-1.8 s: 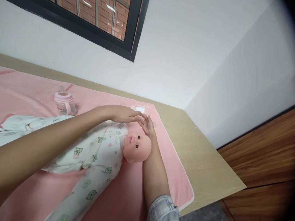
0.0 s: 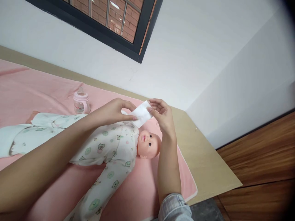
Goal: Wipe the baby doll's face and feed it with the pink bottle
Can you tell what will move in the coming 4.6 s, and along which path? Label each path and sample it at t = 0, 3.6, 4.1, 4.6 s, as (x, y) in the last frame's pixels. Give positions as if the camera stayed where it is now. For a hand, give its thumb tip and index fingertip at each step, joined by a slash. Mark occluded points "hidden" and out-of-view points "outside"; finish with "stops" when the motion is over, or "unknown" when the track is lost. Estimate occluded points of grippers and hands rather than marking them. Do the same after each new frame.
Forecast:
white tissue: (141, 114) (140, 133) (141, 132) (142, 134)
left hand: (139, 120)/(139, 116) (136, 134)/(134, 134) (139, 132)/(135, 135) (141, 135)/(138, 138)

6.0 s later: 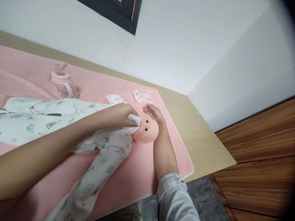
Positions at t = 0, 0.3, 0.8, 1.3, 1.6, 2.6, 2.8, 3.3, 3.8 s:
white tissue: (135, 122) (135, 122) (133, 118) (135, 117) (136, 117) (138, 118) (137, 118) (123, 97) (125, 100)
left hand: (132, 123)/(129, 125) (132, 123)/(128, 123) (130, 119)/(127, 121) (134, 118)/(129, 121) (135, 117)/(134, 120) (139, 119)/(137, 122) (139, 118)/(137, 122) (119, 98)/(123, 98) (120, 101)/(119, 100)
right hand: (148, 104)/(147, 105) (148, 104)/(147, 105) (148, 105)/(147, 104) (148, 105)/(147, 104) (148, 105)/(147, 104) (148, 105)/(147, 104) (148, 105)/(147, 104) (143, 93)/(140, 99) (132, 102)/(127, 106)

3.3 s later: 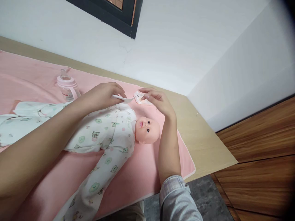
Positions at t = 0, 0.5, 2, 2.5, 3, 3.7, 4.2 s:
white tissue: (124, 99) (127, 102) (144, 97) (144, 97) (144, 97) (144, 97) hidden
pink baby bottle: (68, 87) (68, 87) (68, 87) (68, 84) (67, 80) (124, 93) (127, 94)
clear bottle cap: hidden hidden (157, 100) (157, 111) (158, 111) (150, 84) (136, 86)
left hand: (122, 100)/(125, 100) (122, 103)/(122, 102) (66, 80)/(52, 66) unknown
right hand: (144, 95)/(142, 101) (134, 104)/(129, 108) (160, 98)/(157, 96) (157, 111)/(162, 106) (157, 112)/(164, 107) (146, 89)/(156, 72) (123, 100)/(137, 73)

